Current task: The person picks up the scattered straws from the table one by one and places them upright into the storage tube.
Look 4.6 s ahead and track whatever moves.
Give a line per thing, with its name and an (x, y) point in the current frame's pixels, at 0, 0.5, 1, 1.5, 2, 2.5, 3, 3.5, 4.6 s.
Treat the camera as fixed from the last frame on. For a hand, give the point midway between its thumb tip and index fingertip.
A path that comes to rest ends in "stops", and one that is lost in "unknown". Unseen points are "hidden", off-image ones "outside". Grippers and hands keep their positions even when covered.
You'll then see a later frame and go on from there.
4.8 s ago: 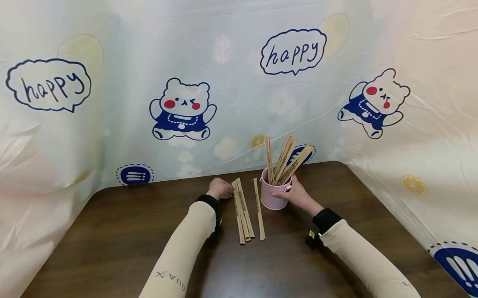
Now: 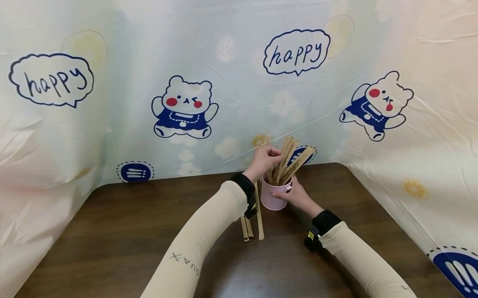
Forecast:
straw in brown paper wrapper: (243, 222) (243, 222) (243, 222) (243, 222) (243, 222) (244, 209) (235, 210) (232, 210) (249, 131)
left hand: (276, 157) (275, 151) (248, 122) (225, 159) (230, 189) (231, 193) (231, 194) (226, 187) (241, 113)

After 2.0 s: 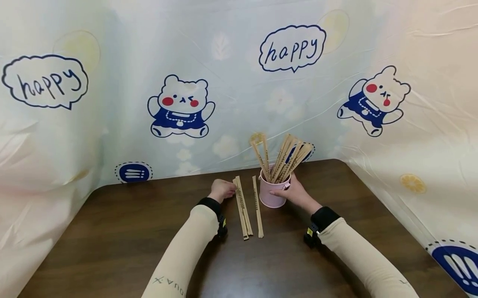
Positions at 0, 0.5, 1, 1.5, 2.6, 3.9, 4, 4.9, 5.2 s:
straw in brown paper wrapper: (240, 209) (241, 208) (233, 209) (230, 208) (245, 130) (267, 162) (267, 163) (269, 159) (269, 159)
left hand: (229, 187) (230, 191) (229, 192) (225, 186) (237, 112) (259, 156) (259, 156) (224, 142) (227, 158)

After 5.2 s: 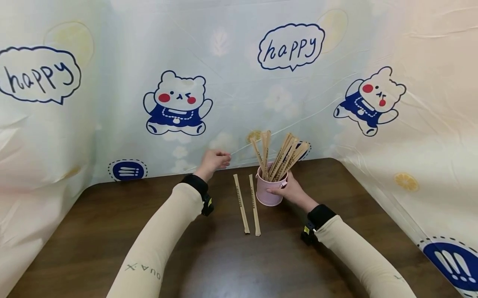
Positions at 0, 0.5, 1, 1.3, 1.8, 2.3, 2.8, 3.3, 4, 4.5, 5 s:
straw in brown paper wrapper: (241, 204) (241, 204) (241, 204) (241, 204) (236, 204) (234, 202) (233, 179) (234, 127) (269, 144) (268, 159) (269, 161)
left hand: (224, 156) (228, 177) (230, 191) (231, 190) (229, 188) (227, 187) (225, 161) (225, 114) (263, 131) (264, 153) (264, 160)

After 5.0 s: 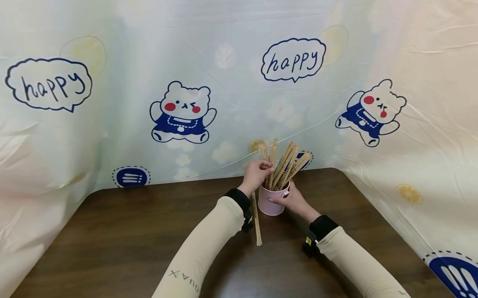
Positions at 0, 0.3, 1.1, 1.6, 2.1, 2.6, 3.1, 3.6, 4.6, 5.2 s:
straw in brown paper wrapper: (256, 215) (256, 215) (256, 215) (256, 215) (256, 214) (249, 213) (243, 210) (220, 188) (269, 131) (278, 160)
left hand: (266, 169) (262, 155) (233, 164) (246, 189) (245, 195) (241, 193) (237, 192) (214, 166) (262, 116) (273, 148)

